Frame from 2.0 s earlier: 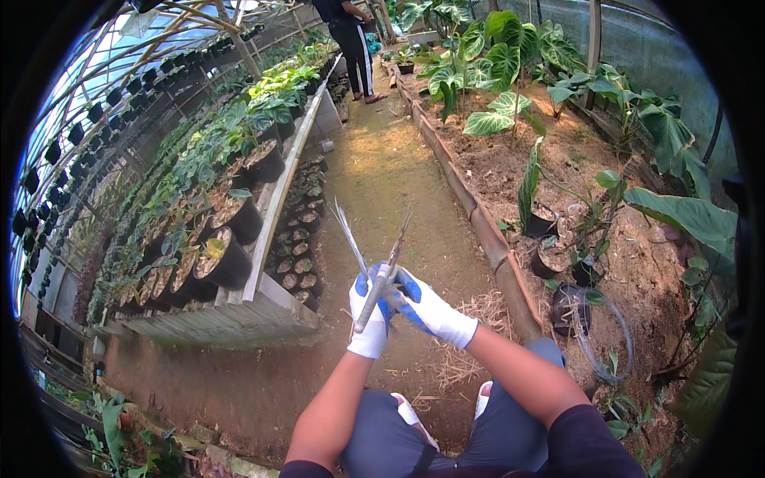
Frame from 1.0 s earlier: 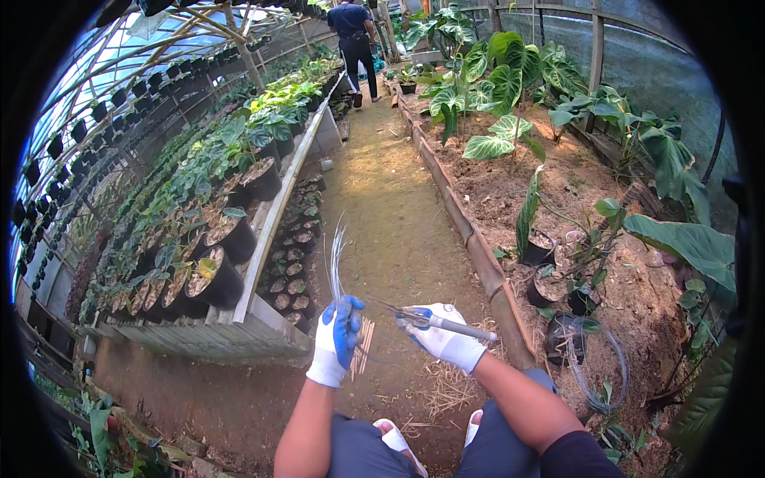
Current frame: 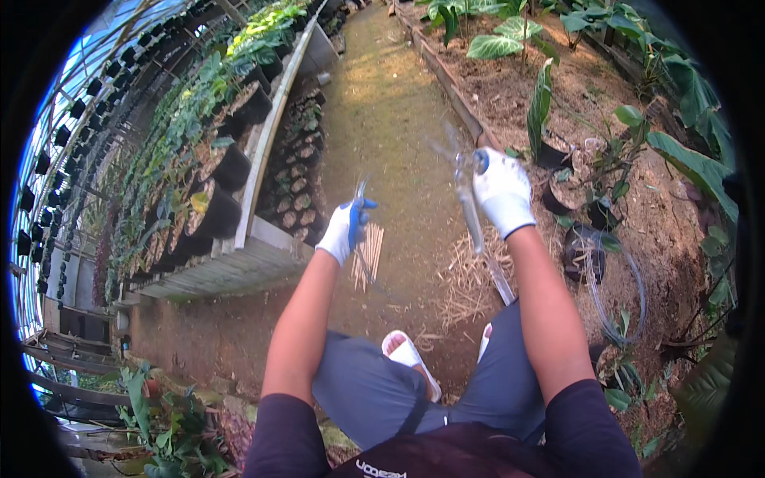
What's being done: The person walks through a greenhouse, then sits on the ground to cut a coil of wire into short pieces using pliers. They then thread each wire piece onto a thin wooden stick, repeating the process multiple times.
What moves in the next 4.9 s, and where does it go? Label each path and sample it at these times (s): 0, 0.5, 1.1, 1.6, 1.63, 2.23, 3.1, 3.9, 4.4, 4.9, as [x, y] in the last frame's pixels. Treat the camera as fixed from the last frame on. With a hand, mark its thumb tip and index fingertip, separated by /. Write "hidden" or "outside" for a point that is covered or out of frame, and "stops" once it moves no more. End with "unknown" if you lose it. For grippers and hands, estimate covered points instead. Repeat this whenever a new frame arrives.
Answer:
grey-handled pliers: [464, 179] [484, 169] [469, 205] [431, 228] [430, 221] [418, 202] [403, 185] [438, 172] [441, 181] [430, 186]
bundle of cut wires: [357, 221] [419, 263] [441, 304] stops
single thin wire piece: [441, 151] [468, 125] [421, 129] [357, 185] [358, 190] [394, 201] [374, 199] [375, 186] [422, 212] [416, 213]
left hand: [361, 198]/[371, 206] [425, 265]/[419, 270] [415, 179]/[417, 178] [364, 197]/[371, 192] [365, 200]/[372, 196] [396, 207]/[403, 207] [374, 203]/[384, 202] [377, 200]/[386, 199] [420, 225]/[429, 223] [417, 225]/[425, 222]
right hand: [475, 171]/[478, 164] [488, 156]/[488, 150] [437, 175]/[432, 175] [431, 209]/[430, 198] [435, 206]/[438, 199] [432, 209]/[441, 198] [393, 227]/[386, 217] [416, 206]/[416, 197] [424, 204]/[433, 189] [420, 209]/[430, 195]

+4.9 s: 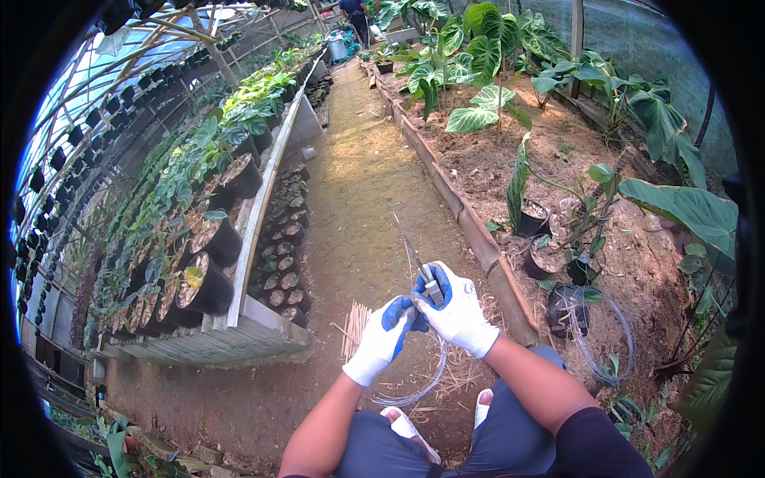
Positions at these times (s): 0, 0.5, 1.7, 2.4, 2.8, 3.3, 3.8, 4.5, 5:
grey-handled pliers: [426, 274] [422, 280] [419, 288] [392, 258] [230, 111] [379, 283] [419, 285] [421, 294] [422, 296]
single thin wire piece: [412, 299] [407, 303] [355, 281] [353, 289] [354, 290] [348, 287] [352, 282] [357, 282] [360, 284]
left hand: [413, 311]/[420, 307] [405, 311]/[408, 296] [352, 283]/[360, 275] [353, 290]/[359, 282] [353, 292]/[359, 285] [343, 287]/[352, 282] [346, 287]/[354, 279] [354, 288]/[359, 278] [355, 288]/[361, 281]
right hand: [417, 296]/[425, 282] [412, 304]/[418, 285] [423, 308]/[430, 288] [389, 269]/[389, 286] [219, 81]/[211, 124] [375, 297]/[381, 314] [425, 304]/[433, 282] [432, 315]/[436, 291] [431, 316]/[437, 291]

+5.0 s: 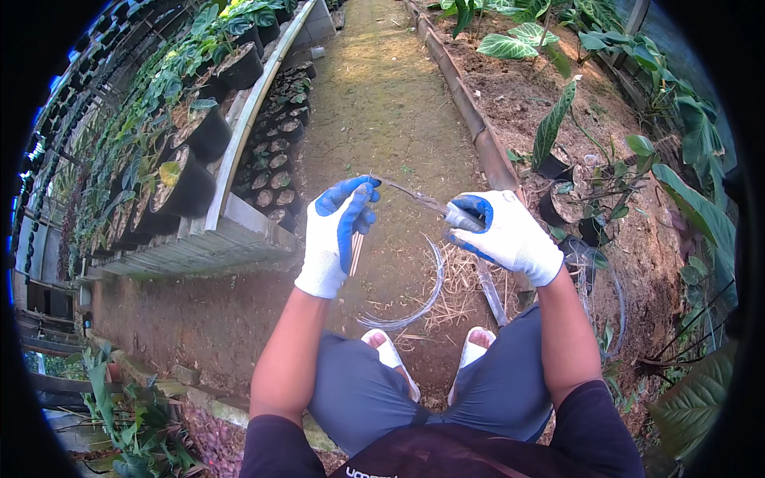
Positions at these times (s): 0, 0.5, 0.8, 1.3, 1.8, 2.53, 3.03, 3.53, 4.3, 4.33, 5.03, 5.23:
grey-handled pliers: [442, 210] [442, 210] [441, 210] [427, 204] [424, 221] [411, 227] [411, 225] [418, 224] [413, 212] [413, 211] [418, 224] [415, 228]
single thin wire piece: [369, 184] [369, 185] [370, 184] [365, 188] [346, 184] [355, 181] [351, 185] [352, 193] [348, 191] [348, 190] [346, 181] [351, 184]
left hand: [364, 188]/[371, 181] [367, 187]/[371, 181] [365, 187]/[371, 181] [361, 189]/[366, 187] [345, 188]/[352, 184] [350, 186]/[354, 178] [349, 188]/[351, 185] [346, 194]/[354, 191] [340, 194]/[347, 187] [341, 193]/[347, 186] [339, 184]/[343, 181] [347, 187]/[346, 182]
right hand: [452, 236]/[460, 209] [451, 235]/[459, 209] [449, 234]/[457, 208] [440, 228]/[451, 206] [421, 243]/[431, 237] [413, 240]/[409, 263] [409, 243]/[418, 259] [422, 244]/[435, 243] [429, 229]/[438, 215] [428, 230]/[438, 215] [420, 248]/[439, 239] [415, 252]/[436, 252]

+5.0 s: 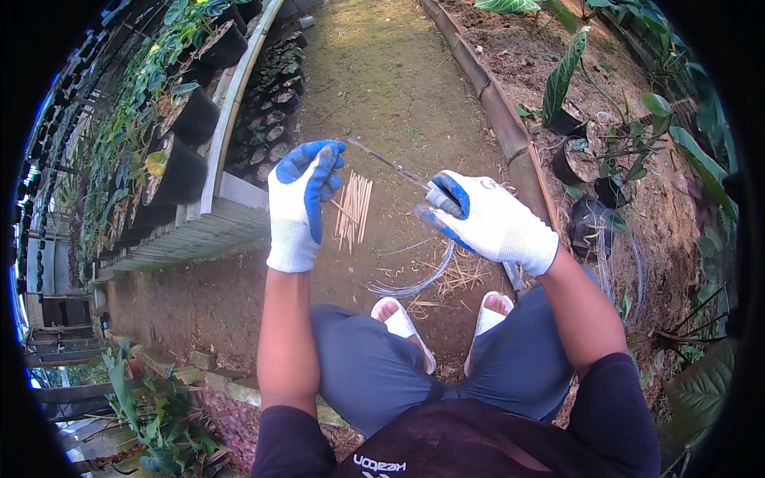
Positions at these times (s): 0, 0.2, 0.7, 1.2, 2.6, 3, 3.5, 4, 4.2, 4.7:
grey-handled pliers: [421, 185] [419, 190] [415, 196] [413, 195] [415, 200] [420, 185] [451, 191] [448, 266] stops
single thin wire piece: [338, 145] [342, 147] [345, 146] [347, 146] [346, 147] [344, 154] [325, 144] [358, 234] [355, 223] [398, 158]
left hand: [330, 148]/[335, 145] [339, 150]/[337, 145] [344, 157]/[337, 147] [347, 159]/[340, 147] [345, 157]/[337, 146] [340, 153]/[344, 150] [321, 145]/[324, 139] [270, 152]/[277, 142] [261, 157]/[266, 148] [349, 162]/[360, 156]
right hand: [425, 212]/[446, 201] [419, 217]/[443, 215] [415, 220]/[447, 232] [415, 222]/[437, 227] [426, 237]/[420, 222] [416, 201]/[434, 217] [444, 196]/[465, 206] [447, 252]/[468, 247] [460, 175]/[437, 179] [429, 146]/[423, 145]

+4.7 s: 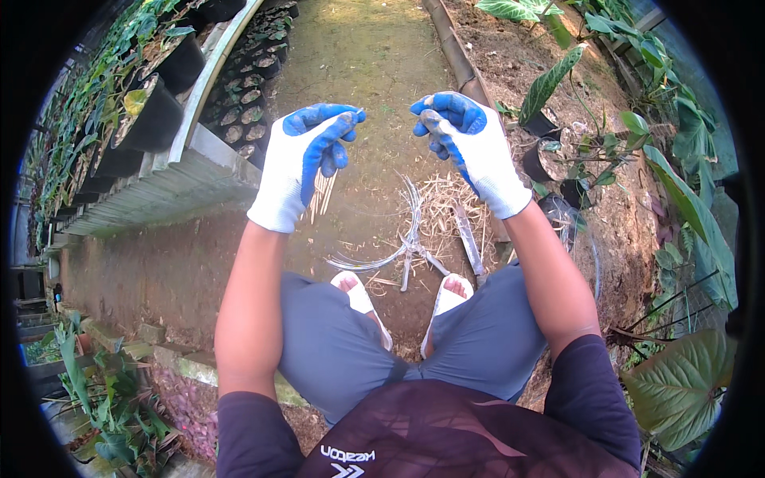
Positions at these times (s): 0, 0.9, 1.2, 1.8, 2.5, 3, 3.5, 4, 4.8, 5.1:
single thin wire piece: [392, 119] [402, 144] [399, 145] [401, 145] [399, 151] [402, 158] [407, 166] [406, 168] [394, 162] [392, 164]
left hand: [343, 115]/[352, 113] [391, 150]/[390, 142] [392, 151]/[389, 144] [393, 154]/[390, 143] [390, 162]/[385, 160] [394, 166]/[392, 161] [400, 171]/[390, 165] [400, 172]/[391, 170] [389, 167]/[387, 167] [390, 168]/[385, 166]
right hand: [426, 112]/[418, 111] [419, 148]/[415, 135] [415, 146]/[412, 130] [416, 147]/[412, 132] [417, 160]/[415, 144] [417, 166]/[416, 160] [413, 169]/[415, 168] [414, 174]/[418, 168] [408, 169]/[406, 162] [406, 167]/[402, 168]

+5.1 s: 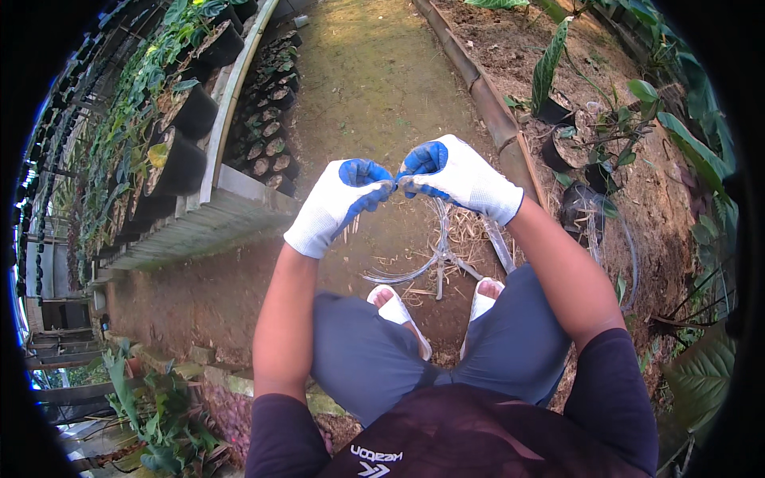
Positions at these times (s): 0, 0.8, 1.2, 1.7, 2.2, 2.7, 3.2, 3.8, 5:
grey-handled pliers: [442, 253] [442, 253] [442, 253] [438, 256] [434, 222] [465, 171] [443, 159] [405, 171] [416, 174]
single thin wire piece: [396, 183] [401, 165] [453, 110] [465, 108] [470, 87] [408, 119] [404, 122] [427, 91] [433, 93]
left hand: [393, 187]/[390, 185] [366, 144]/[373, 146] [431, 216]/[430, 224] [436, 282]/[419, 279] [437, 233]/[428, 237] [467, 212]/[455, 172] [450, 199]/[438, 164] [435, 201]/[438, 163] [427, 204]/[423, 187]
right hand: [408, 184]/[406, 184] [416, 160]/[422, 155] [457, 111]/[463, 106] [471, 109]/[478, 104] [482, 88]/[486, 88] [429, 120]/[427, 119] [427, 125]/[427, 120] [444, 103]/[446, 95] [465, 115]/[461, 90]

